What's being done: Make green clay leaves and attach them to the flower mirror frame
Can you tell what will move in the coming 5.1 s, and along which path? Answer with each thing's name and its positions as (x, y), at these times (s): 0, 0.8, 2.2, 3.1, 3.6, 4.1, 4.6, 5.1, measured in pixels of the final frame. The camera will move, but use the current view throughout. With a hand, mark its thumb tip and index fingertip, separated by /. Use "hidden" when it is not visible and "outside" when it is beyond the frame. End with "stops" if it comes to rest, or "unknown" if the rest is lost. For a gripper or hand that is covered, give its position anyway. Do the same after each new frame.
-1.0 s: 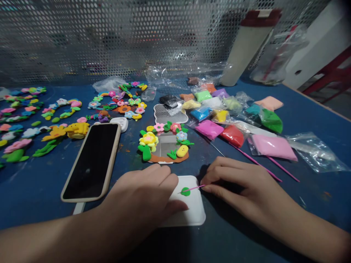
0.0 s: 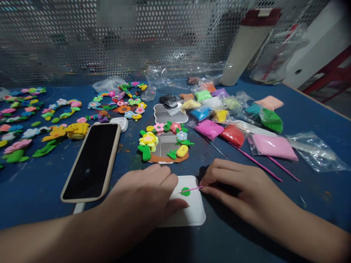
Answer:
pink plastic sculpting knife: (196, 188) (189, 194) (226, 222) (213, 219) (219, 214) (205, 232) (209, 229) (205, 231)
left hand: (177, 199)/(163, 201) (172, 192)/(177, 190) (167, 189)/(164, 190) (173, 186)/(181, 182) (181, 182)/(169, 184) (182, 180)/(166, 184) stops
right hand: (206, 186)/(205, 195) (214, 187)/(202, 201) (200, 207)/(191, 216) (190, 206)/(184, 215) (199, 210)/(185, 213) (193, 214)/(182, 221) (192, 216)/(183, 211) (189, 218)/(181, 211)

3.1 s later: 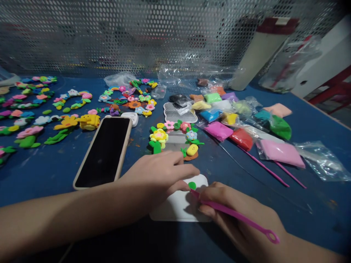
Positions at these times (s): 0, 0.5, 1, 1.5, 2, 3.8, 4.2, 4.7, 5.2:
pink plastic sculpting knife: (233, 213) (240, 210) (228, 225) (232, 223) (228, 224) hidden (239, 219) stops
left hand: (184, 182)/(192, 179) (194, 178)/(180, 180) (194, 177)/(178, 180) (196, 178)/(178, 181) stops
right hand: (205, 201)/(198, 210) (213, 206)/(200, 208) (210, 208)/(197, 215) (209, 210)/(197, 206) (205, 211)/(195, 206) unknown

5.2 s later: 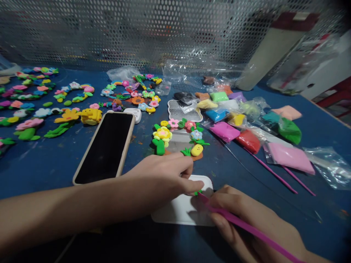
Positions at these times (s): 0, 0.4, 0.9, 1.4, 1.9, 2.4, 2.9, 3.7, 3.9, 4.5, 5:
pink plastic sculpting knife: (251, 229) (240, 231) (239, 231) (282, 190) (236, 174) (214, 167) (209, 170) (218, 162) (218, 163) (208, 162) (212, 158)
left hand: (202, 182)/(182, 184) (200, 183)/(181, 184) (200, 184)/(181, 184) (188, 190)/(191, 187) (197, 205)/(173, 187) (203, 199)/(186, 200) (177, 184)/(181, 198) (199, 195)/(177, 192) (202, 195)/(177, 193) (214, 197)/(183, 189) (218, 198)/(183, 192)
right hand: (215, 209)/(204, 210) (216, 212)/(203, 213) (217, 211)/(201, 212) (245, 196)/(245, 192) (218, 177)/(209, 183) (207, 178)/(199, 189) (204, 180)/(201, 194) (208, 171)/(204, 181) (205, 172)/(202, 181) (201, 172)/(199, 183) (202, 162)/(206, 179)

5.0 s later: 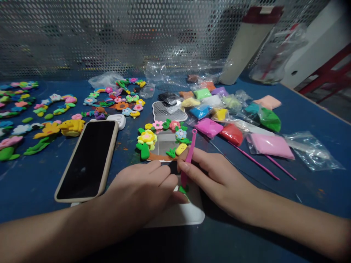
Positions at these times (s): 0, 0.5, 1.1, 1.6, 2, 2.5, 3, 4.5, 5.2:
green clay leaf: (183, 190) (183, 190) (183, 190) (183, 190) (183, 190) (185, 188) (186, 188) (198, 175) (196, 152)
pink plastic sculpting knife: (189, 157) (190, 161) (193, 158) (187, 161) (197, 154) (273, 160) (217, 197) stops
small green clay lump: hidden hidden hidden hidden hidden (149, 184) (149, 179) (145, 172) hidden
left hand: (194, 197)/(166, 195) (180, 214)/(175, 213) (179, 214)/(177, 216) (180, 204)/(170, 207) (191, 203)/(166, 195) (181, 187)/(175, 198) (185, 194)/(179, 201) (175, 167)/(169, 185) (173, 164)/(160, 182)
right hand: (179, 163)/(185, 179) (180, 165)/(187, 180) (182, 163)/(190, 179) (180, 167)/(186, 179) (188, 158)/(191, 175) (225, 165)/(213, 163) (208, 199)/(187, 187) (197, 175)/(199, 171) (200, 149)/(195, 149)

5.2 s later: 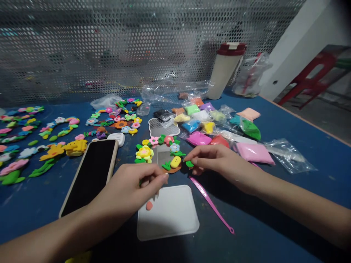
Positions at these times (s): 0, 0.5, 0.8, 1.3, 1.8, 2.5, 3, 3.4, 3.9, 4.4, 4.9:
green clay leaf: (189, 164) (188, 163) (187, 163) (185, 163) (185, 163) (184, 162) (183, 161) (182, 161) stops
left hand: (167, 176)/(157, 194) (168, 179)/(157, 197) (168, 180)/(157, 198) (168, 180)/(155, 197) (168, 179)/(160, 194) (177, 167)/(180, 181) (171, 170)/(170, 187) (172, 170)/(170, 188) (172, 173)/(170, 191) (171, 173)/(168, 190) (167, 163)/(165, 179)
right hand: (190, 162)/(186, 162) (188, 168)/(186, 163) (186, 166)/(186, 163) (185, 165)/(183, 162) (187, 161)/(185, 164) (195, 164)/(178, 170) (188, 163)/(183, 163) (187, 161)/(182, 161) (187, 161)/(183, 159) (186, 161)/(185, 159) (186, 159)/(185, 161)

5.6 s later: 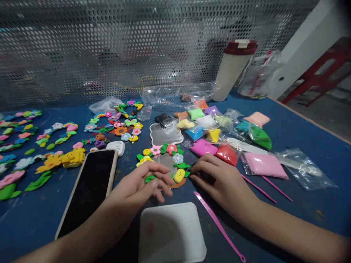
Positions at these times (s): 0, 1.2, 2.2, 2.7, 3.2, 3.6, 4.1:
small green clay lump: (150, 178) (184, 257) (157, 208) (160, 201) (175, 220) (165, 208) hidden
tiny green clay piece: hidden hidden (209, 204) (201, 204) (194, 234) (194, 221) (196, 209)
left hand: (169, 179)/(167, 172) (188, 261)/outside (174, 214)/(164, 213) (173, 205)/(173, 206) (187, 230)/(185, 233) (172, 211)/(178, 217) (182, 231)/(185, 223)
right hand: (196, 174)/(192, 177) outside (201, 209)/(200, 210) (196, 210)/(196, 207) (192, 234)/(193, 240) (195, 217)/(194, 228) (194, 212)/(193, 215)

